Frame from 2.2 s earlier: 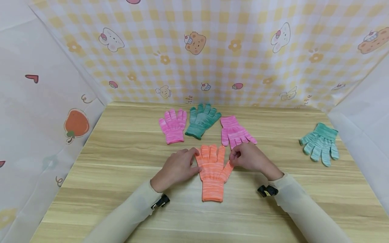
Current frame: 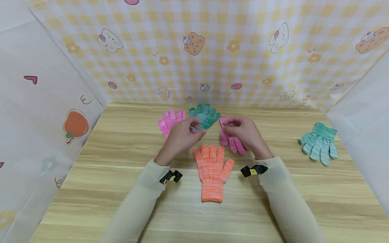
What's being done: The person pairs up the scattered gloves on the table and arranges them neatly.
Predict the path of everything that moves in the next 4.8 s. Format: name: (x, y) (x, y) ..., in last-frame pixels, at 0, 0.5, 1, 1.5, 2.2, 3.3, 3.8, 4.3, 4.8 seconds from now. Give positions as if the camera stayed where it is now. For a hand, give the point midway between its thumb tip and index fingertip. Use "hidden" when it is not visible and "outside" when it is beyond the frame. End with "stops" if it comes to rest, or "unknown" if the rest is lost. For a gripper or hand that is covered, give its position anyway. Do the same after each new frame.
left hand: (201, 129) (195, 122) (188, 126) (187, 130) (186, 132) (185, 133) (186, 131) (190, 132) (194, 132)
right hand: (221, 127) (217, 120) (214, 120) (215, 119) (216, 116) (213, 112) (210, 109) (214, 107) (221, 106)

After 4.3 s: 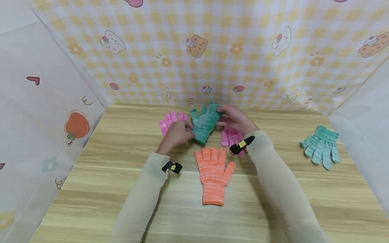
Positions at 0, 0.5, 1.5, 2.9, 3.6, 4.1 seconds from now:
green knit glove: (205, 123) (210, 123) (226, 131) (252, 149) (260, 161) (261, 165)
left hand: (192, 133) (196, 134) (213, 145) (239, 167) (246, 178) (248, 185)
right hand: (216, 109) (223, 108) (240, 114) (269, 130) (276, 140) (274, 145)

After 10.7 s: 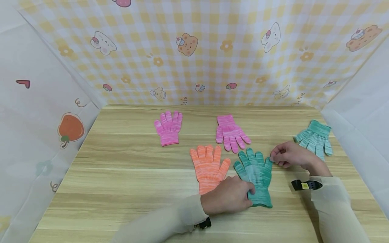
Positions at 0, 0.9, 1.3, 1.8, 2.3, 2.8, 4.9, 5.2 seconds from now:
green knit glove: (315, 138) (315, 138) (315, 138) (315, 138) (315, 138) (316, 139) (307, 148) (304, 146)
left hand: (252, 201) (254, 194) (260, 178) (274, 161) (280, 148) (281, 146) (285, 144) (284, 143)
right hand: (272, 159) (275, 157) (289, 147) (310, 142) (327, 141) (328, 141) (312, 142) (309, 139)

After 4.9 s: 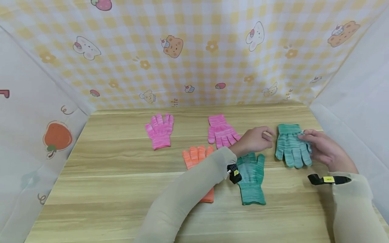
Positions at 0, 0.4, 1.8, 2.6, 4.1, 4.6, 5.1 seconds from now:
green knit glove: (292, 144) (288, 143) (271, 141) (260, 143) (252, 142) (253, 135) (256, 130)
left hand: (275, 141) (274, 140) (264, 134) (255, 136) (243, 139) (246, 136) (246, 134)
right hand: (301, 138) (297, 135) (284, 133) (272, 135) (260, 135) (260, 133) (260, 129)

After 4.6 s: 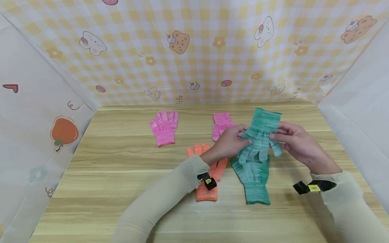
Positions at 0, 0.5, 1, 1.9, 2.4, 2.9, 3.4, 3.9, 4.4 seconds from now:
green knit glove: (261, 134) (263, 129) (262, 131) (260, 155) (260, 170) (257, 177) stops
left hand: (252, 135) (252, 133) (251, 136) (247, 155) (245, 164) (243, 168) (241, 171) (243, 194) (247, 198)
right hand: (267, 132) (267, 128) (265, 132) (268, 156) (269, 168) (267, 180) (265, 186) (265, 185) (269, 165)

